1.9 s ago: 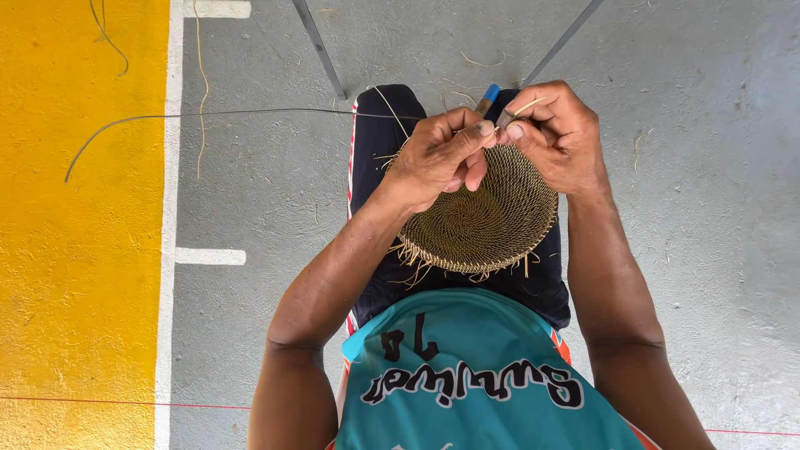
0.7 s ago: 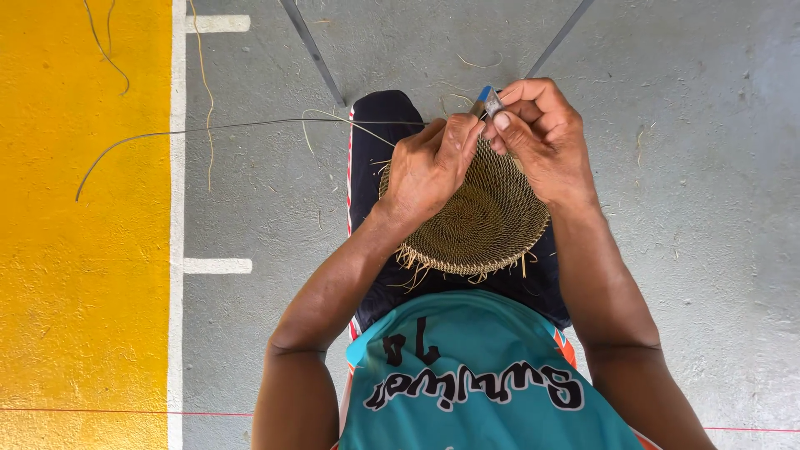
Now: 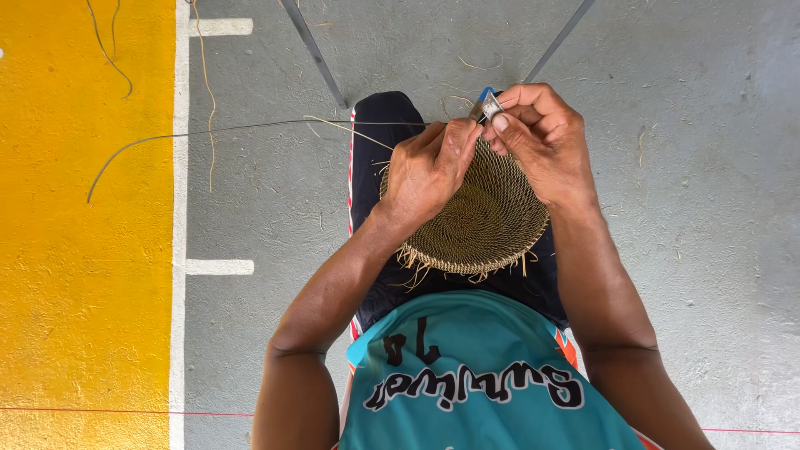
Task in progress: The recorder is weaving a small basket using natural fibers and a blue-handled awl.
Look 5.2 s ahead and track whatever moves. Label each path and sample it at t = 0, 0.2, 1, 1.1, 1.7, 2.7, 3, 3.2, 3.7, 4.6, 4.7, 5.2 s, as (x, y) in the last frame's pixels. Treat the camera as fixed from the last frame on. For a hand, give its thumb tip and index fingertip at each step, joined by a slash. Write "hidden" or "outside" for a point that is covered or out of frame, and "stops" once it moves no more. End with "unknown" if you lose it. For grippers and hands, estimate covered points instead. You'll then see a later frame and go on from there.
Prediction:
small metal knife: (492, 109) (495, 108) (520, 109) (491, 118) (509, 107) hidden hidden hidden hidden hidden hidden hidden
pale fiber strand: (356, 131) (356, 131) (353, 132) (374, 134) (377, 130) (462, 139) (468, 126) (456, 97) (450, 70) (420, 87) (450, 76) (466, 58)
left hand: (474, 137)/(468, 121) (473, 137)/(465, 123) (457, 123)/(448, 119) (472, 130)/(465, 129) (468, 129)/(464, 145) (446, 140)/(438, 137) (447, 130)/(438, 124) (450, 101)/(442, 93) (457, 144)/(447, 127) (453, 129)/(449, 116) (457, 137)/(450, 124) (462, 137)/(453, 126)
right hand: (498, 116)/(497, 101) (498, 117)/(496, 102) (526, 110)/(516, 93) (500, 126)/(493, 104) (506, 119)/(516, 90) unknown

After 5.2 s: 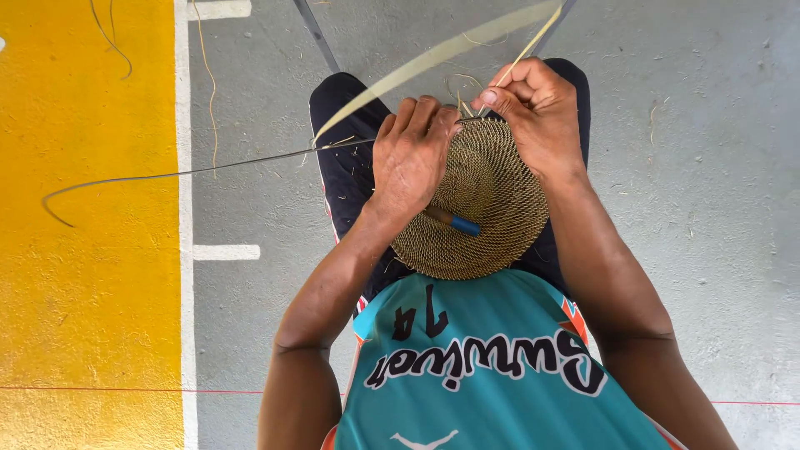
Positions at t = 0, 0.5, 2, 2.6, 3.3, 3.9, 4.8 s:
round woven basket: (475, 200) (473, 191) (453, 195) (462, 191) (459, 189) (470, 190) (445, 187)
pale fiber strand: (462, 44) (508, 32) (479, 62) (480, 166) (548, 88) (537, 72) (453, 135)
left hand: (461, 129)/(450, 118) (456, 118)/(451, 106) (463, 108)/(461, 101) (448, 114)/(468, 99) (455, 119)/(469, 98) (462, 123)/(457, 106) (446, 108)/(441, 100)
right hand: (485, 90)/(493, 87) (481, 88)/(484, 96) (475, 119)/(487, 105) (684, 124)/(690, 76) (489, 82)/(491, 79) (481, 95)/(480, 98) (451, 190)/(450, 193)

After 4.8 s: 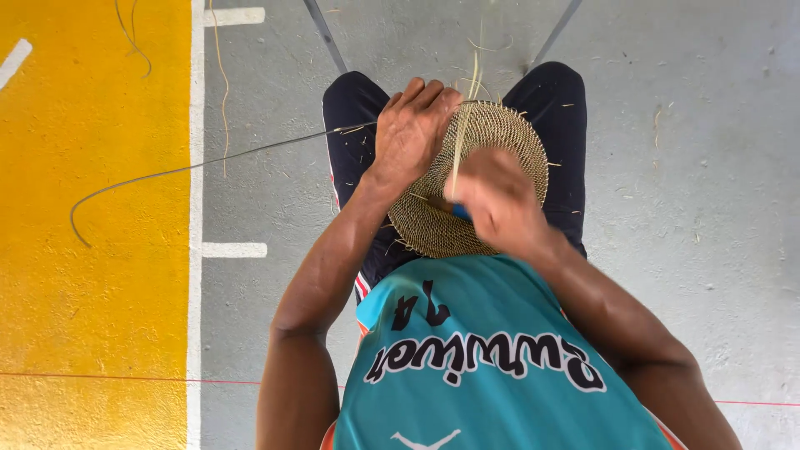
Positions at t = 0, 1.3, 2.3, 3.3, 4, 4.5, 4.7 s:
round woven basket: (456, 179) (470, 182) (461, 187) (472, 179) (472, 189) stops
pale fiber strand: (464, 131) (629, 58) (525, 42) (444, 184) (535, 110) (533, 87) (529, 93)
left hand: (456, 106)/(451, 98) (459, 110)/(461, 96) (456, 103)/(453, 95) (453, 102)/(450, 97) (460, 121)/(461, 106) (463, 126)/(463, 109) (464, 127)/(465, 108)
right hand: (459, 187)/(459, 189) (541, 163)/(539, 162) (466, 110)/(469, 105) (417, 315)/(422, 321) (489, 84)/(493, 83) (478, 100)/(482, 103) (472, 110)/(480, 112)

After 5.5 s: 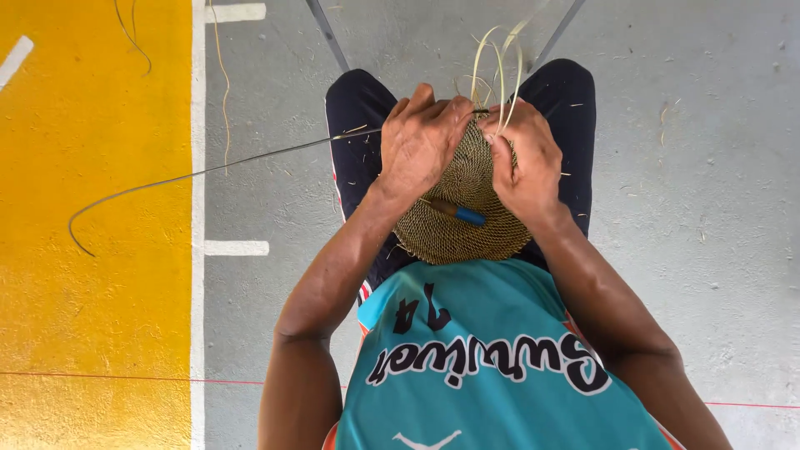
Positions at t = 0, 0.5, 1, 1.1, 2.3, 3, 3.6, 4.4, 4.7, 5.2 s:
round woven basket: (466, 194) (475, 186) (474, 188) (472, 188) (474, 191) (464, 195) (472, 189) (468, 195) (475, 178) (464, 196)
pale fiber strand: (512, 63) (548, 138) (581, 66) (585, 65) (647, 91) (492, 41) (510, 66) (521, 124) (489, 208) (433, 64)
left hand: (471, 118)/(462, 110) (467, 113)/(459, 106) (466, 115)/(461, 109) (467, 113)/(460, 106) (473, 120)/(465, 112) (467, 115)/(460, 106) (461, 119)/(480, 95) (470, 134)/(480, 95) (455, 112)/(473, 87) (461, 115)/(462, 92)
right hand: (491, 131)/(492, 127) (543, 151)/(559, 147) (582, 110)/(592, 110) (527, 144)/(534, 133) (544, 197)/(550, 193) (476, 138)/(484, 127) (484, 87)/(488, 83) (452, 177)/(454, 146) (440, 263)/(437, 254) (464, 146)/(463, 145)

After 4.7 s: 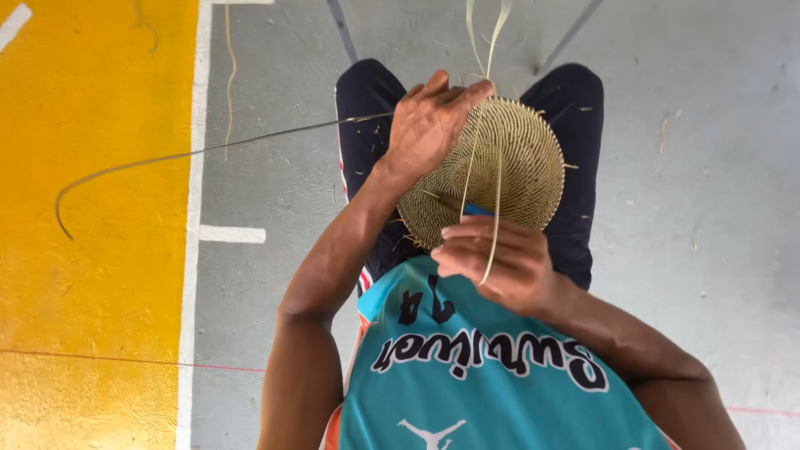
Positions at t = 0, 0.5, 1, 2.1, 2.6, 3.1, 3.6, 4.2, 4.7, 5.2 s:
round woven basket: (481, 174) (470, 190) (467, 183) (476, 190) (474, 191) (479, 199) (480, 207) (477, 208) (467, 211) (464, 203)
pale fiber strand: (498, 200) (451, 55) (499, 69) (515, 183) (481, 196) (470, 200) (609, 123) (601, 110) (590, 110) (621, 153)
left hand: (467, 107)/(487, 83) (472, 110)/(476, 87) (461, 96)/(471, 85) (471, 116)/(481, 100) (470, 115)/(485, 97) (478, 121)/(491, 106) (482, 129)/(492, 111) (483, 132)/(483, 122) (471, 124)/(468, 117) (470, 133)/(496, 107)
right hand: (445, 253)/(444, 242) (474, 140)/(473, 139) (482, 191)/(491, 139) (511, 101)/(515, 102) (504, 92)/(508, 92) (507, 103)/(511, 100) (518, 111)/(528, 108) (521, 115)/(521, 108) (481, 144)/(483, 129) (485, 187)/(485, 184)

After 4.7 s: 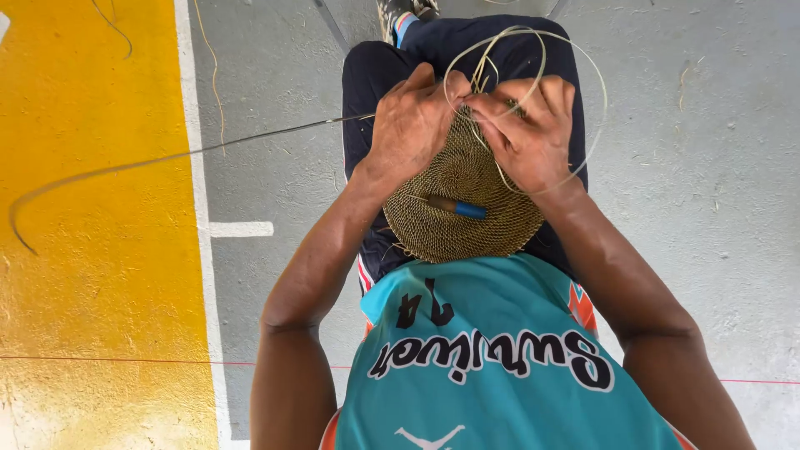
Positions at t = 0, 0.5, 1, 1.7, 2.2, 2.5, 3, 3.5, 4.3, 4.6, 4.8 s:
round woven basket: (464, 190) (459, 182) (464, 181) (467, 170) (462, 172) (461, 178) (470, 161) (473, 170) (474, 172) (469, 172) (464, 182)
pale fiber strand: (588, 63) (625, 111) (636, 81) (461, 21) (468, 20) (517, 23) (486, 203) (521, 76) (503, 79) (498, 38) (512, 50)
left hand: (458, 95)/(453, 88) (458, 105)/(482, 72) (458, 105)/(470, 82) (444, 85)/(471, 62) (454, 81)/(447, 69) (451, 86)/(444, 81) (444, 75)/(437, 77) (462, 91)/(453, 77) (460, 94)/(455, 79) (451, 85)/(453, 75) (452, 85)/(459, 77)
right hand: (470, 116)/(469, 101) (476, 166)/(475, 164) (502, 120)/(504, 114) (508, 68)/(511, 70) (470, 101)/(466, 102) (460, 116)/(458, 100) (629, 252)/(606, 239) (482, 40)/(487, 29) (471, 66)/(479, 47) (523, 58)/(525, 44) (459, 118)/(460, 101)

